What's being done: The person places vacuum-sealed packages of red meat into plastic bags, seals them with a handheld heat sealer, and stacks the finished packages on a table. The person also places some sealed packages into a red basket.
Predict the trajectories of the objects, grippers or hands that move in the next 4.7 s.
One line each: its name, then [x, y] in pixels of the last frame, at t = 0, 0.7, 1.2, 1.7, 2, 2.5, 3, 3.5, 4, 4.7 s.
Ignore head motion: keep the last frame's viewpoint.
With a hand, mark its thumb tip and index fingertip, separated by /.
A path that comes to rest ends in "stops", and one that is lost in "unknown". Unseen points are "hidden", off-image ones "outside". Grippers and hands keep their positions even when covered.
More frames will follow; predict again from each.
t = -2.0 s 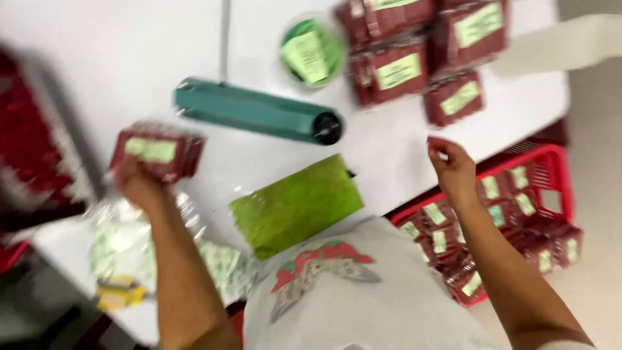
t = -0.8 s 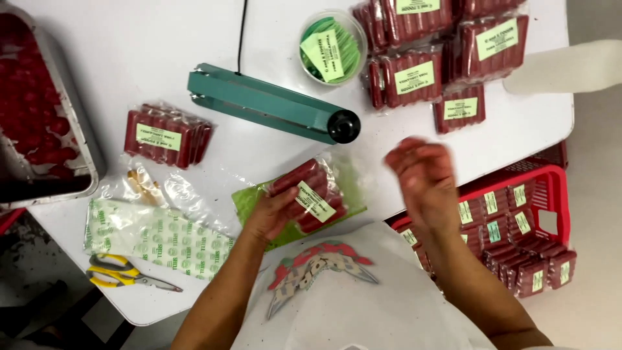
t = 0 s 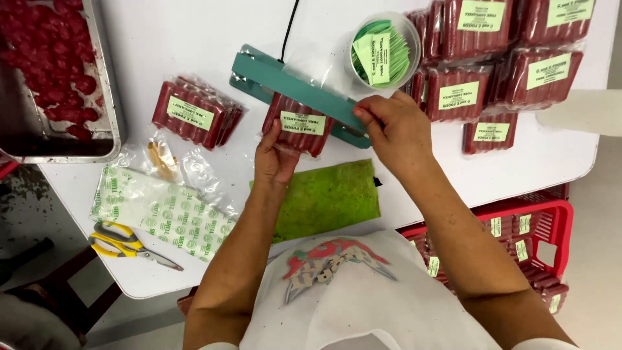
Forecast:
labeled red sausage pack: [300, 122] [294, 125] [293, 124] [292, 125] [292, 124] [293, 124] [289, 155] [256, 195] [181, 113] [182, 112]
labeled red sausage pack: [490, 133] [490, 133] [490, 133] [490, 133] [490, 133] [490, 133] [490, 133] [490, 133] [490, 133] [436, 184]
left hand: [277, 119]/[285, 109] [273, 120]/[278, 113] [274, 119]/[278, 109] [272, 120]/[277, 113] [272, 120]/[276, 113] [271, 123]/[276, 109] [268, 156]/[271, 139] [223, 176]/[242, 167] [161, 111]/[143, 115] [351, 226]/[351, 194]
right hand: [358, 110]/[360, 113] [358, 111]/[356, 115] [359, 112]/[356, 114] [358, 112]/[355, 114] [358, 112]/[355, 116] [357, 112]/[355, 115] [343, 135]/[343, 107] [287, 217]/[280, 175] [475, 168]/[485, 157] [443, 189]/[452, 178]

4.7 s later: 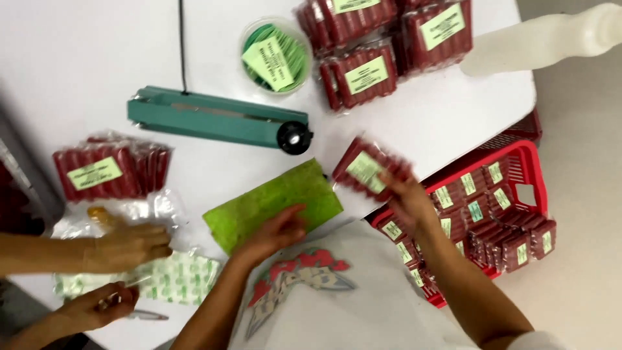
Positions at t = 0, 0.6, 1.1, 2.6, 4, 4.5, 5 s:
teal heat sealer: [219, 119] [219, 119] [219, 119] [219, 119] [208, 126] [213, 121] [215, 119]
labeled red sausage pack: [369, 169] [266, 229] [268, 242] [279, 242] [224, 150] stops
left hand: [300, 235]/[297, 202] [257, 236]/[258, 206] [260, 248]/[262, 219] [272, 245]/[277, 216] [199, 152]/[202, 141] [200, 155]/[203, 147] [197, 156]/[203, 150]
right hand: [373, 173]/[382, 160] [305, 222]/[305, 160] [334, 225]/[309, 172] [299, 219]/[292, 192] [245, 128]/[239, 115] [259, 120]/[257, 117] [267, 120]/[264, 122]

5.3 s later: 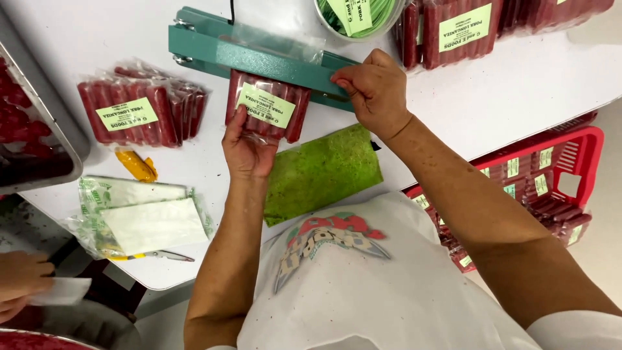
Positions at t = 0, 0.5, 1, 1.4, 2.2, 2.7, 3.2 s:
teal heat sealer: [267, 58] [266, 62] [266, 61] [268, 62] [283, 71] stops
labeled red sausage pack: [267, 105] [267, 106] [266, 106] [266, 107] [201, 199] [121, 125] [144, 142]
stack of red sausage packs: [187, 108] [187, 108] [187, 108] [187, 108] [187, 108] [165, 131] [163, 139]
left hand: [244, 107]/[250, 97] [245, 108]/[246, 112] [245, 108]/[249, 101] [245, 113]/[246, 106] [199, 201]/[189, 175] [112, 138]/[110, 143] [131, 148]/[135, 127]
right hand: [340, 76]/[333, 78] [341, 77]/[334, 79] [341, 77]/[334, 79] [341, 78]/[334, 80] [203, 205]/[181, 158] [69, 123]/[81, 54] [126, 158]/[158, 83]

